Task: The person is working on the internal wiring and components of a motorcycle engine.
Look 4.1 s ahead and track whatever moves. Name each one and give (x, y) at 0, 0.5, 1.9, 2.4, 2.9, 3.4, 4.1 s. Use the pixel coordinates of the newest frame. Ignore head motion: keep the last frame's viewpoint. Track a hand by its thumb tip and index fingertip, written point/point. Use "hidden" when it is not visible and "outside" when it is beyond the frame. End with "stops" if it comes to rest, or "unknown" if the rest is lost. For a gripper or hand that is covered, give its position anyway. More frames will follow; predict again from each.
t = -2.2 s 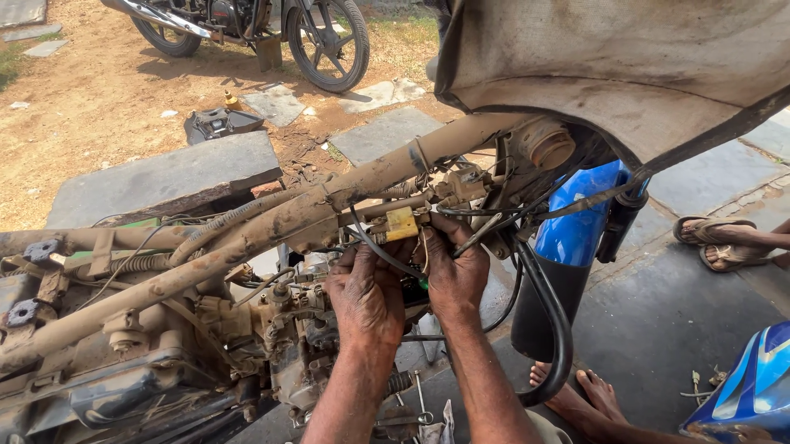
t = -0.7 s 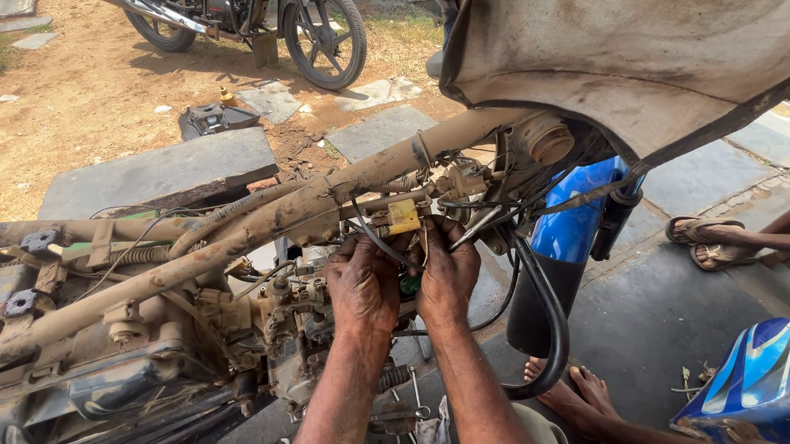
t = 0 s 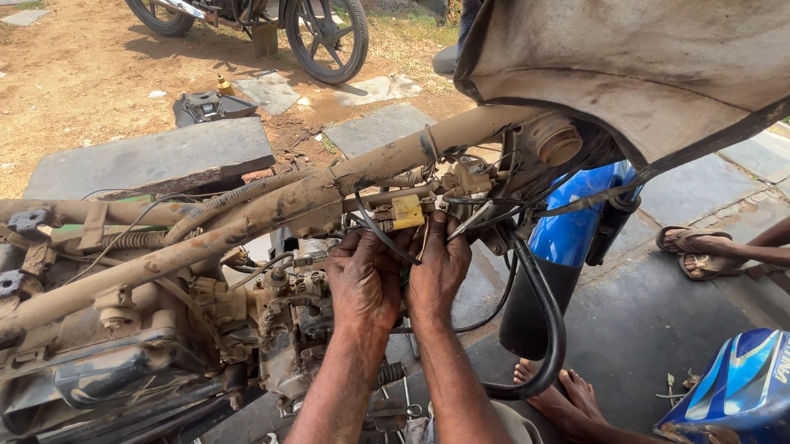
green-handled screwdriver: (451, 237) (450, 238) (443, 237) (445, 233) (444, 233) (445, 234) (416, 272)
right hand: (440, 216)/(419, 221) (434, 217)/(418, 217) (429, 218)/(410, 217) (432, 214)/(417, 217) (427, 214)/(412, 213) (424, 211)/(416, 211) (384, 248)/(391, 232)

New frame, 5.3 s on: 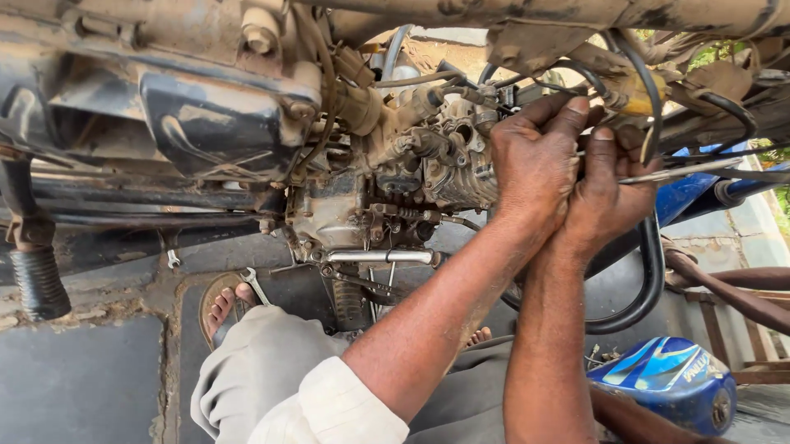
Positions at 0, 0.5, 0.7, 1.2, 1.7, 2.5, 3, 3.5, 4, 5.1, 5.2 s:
green-handled screwdriver: (627, 180) (651, 176) (668, 164) (682, 157) (667, 164) (647, 163) (650, 172) (666, 177) (668, 201) (578, 203) (584, 195)
left hand: (582, 101)/(589, 93) (693, 146)/(682, 136) (689, 143)/(708, 116) (666, 122)/(657, 104) (595, 99)/(596, 95) (605, 112)/(602, 126) (620, 117)/(622, 129) (610, 128)/(612, 131) (620, 120)/(619, 123) (611, 108)/(621, 112) (605, 109)/(616, 110)
right hand: (601, 134)/(615, 124) (617, 123)/(641, 109) (622, 119)/(646, 104) (629, 117)/(653, 104) (637, 117)/(660, 104) (626, 123)/(657, 111) (624, 133)/(649, 123) (634, 142)/(659, 125) (633, 170)/(659, 150) (567, 229)/(579, 198) (566, 217)/(576, 188)

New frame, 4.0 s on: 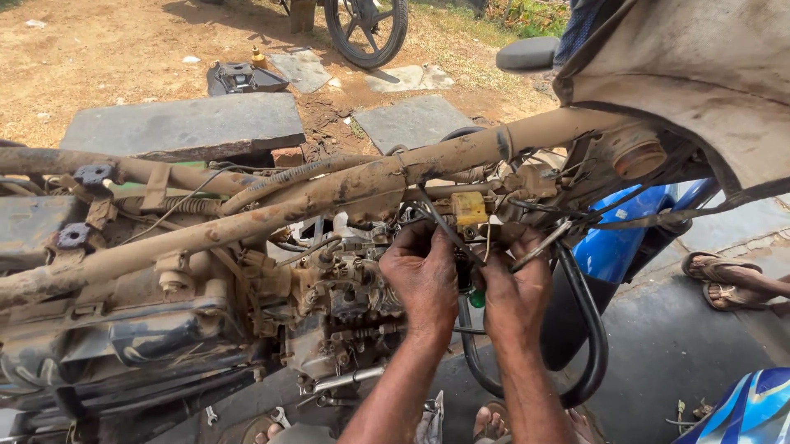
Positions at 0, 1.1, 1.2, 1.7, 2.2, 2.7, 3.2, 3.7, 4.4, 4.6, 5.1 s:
green-handled screwdriver: (516, 265) (452, 291) (452, 284) (446, 279) (443, 287) (448, 285) (445, 279) (452, 287) stops
left hand: (444, 224)/(447, 225) (437, 217)/(445, 217) (435, 218)/(442, 216) (437, 228)/(441, 212) (450, 231)/(460, 235) (453, 241)/(463, 244) (446, 244)/(457, 244) (453, 253)/(460, 256) (460, 248)/(464, 253) (459, 254)/(469, 259) (453, 256)/(454, 243)
right hand: (477, 253)/(493, 229) (448, 317)/(455, 285) (443, 308)/(449, 278) (444, 295)/(444, 273) (450, 270)/(423, 272) (465, 281)/(440, 304) (461, 281)/(439, 302) (471, 278)/(444, 298) (458, 303)/(451, 302) (485, 292)/(462, 297) (448, 295)/(467, 271)

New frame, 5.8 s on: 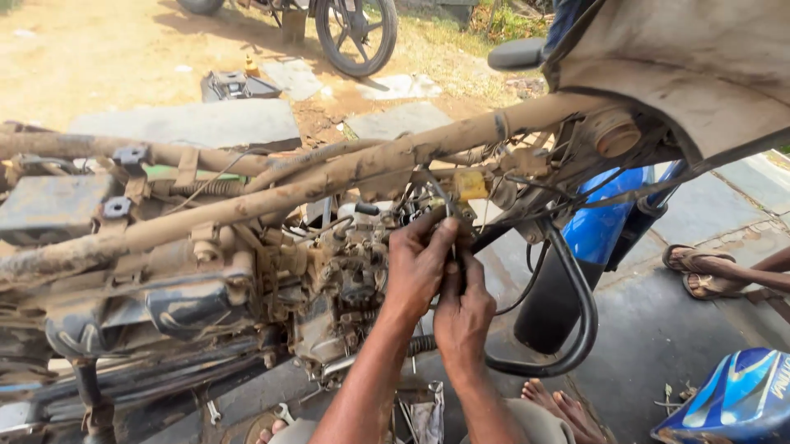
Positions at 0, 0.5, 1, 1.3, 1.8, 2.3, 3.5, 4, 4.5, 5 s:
green-handled screwdriver: (452, 247) (461, 258) (469, 269) (487, 258) (493, 251) (497, 264) (493, 262) (498, 253) (497, 257) (494, 237)
left hand: (452, 224)/(462, 222) (454, 225)/(461, 237) (474, 233)/(476, 217) (497, 223)/(496, 207) (502, 219)/(505, 205) (494, 222)/(495, 214) (517, 210)/(517, 201) (503, 221)/(505, 213) (512, 222)/(512, 206) (503, 229)/(523, 226)
right hand: (453, 262)/(460, 245) (460, 258)/(439, 253) (480, 273)/(466, 254) (488, 271)/(487, 250) (490, 271)/(497, 249) (492, 272)/(503, 251) (515, 262)/(486, 259) (500, 262)/(503, 245) (514, 252)/(490, 257) (504, 252)/(491, 246)

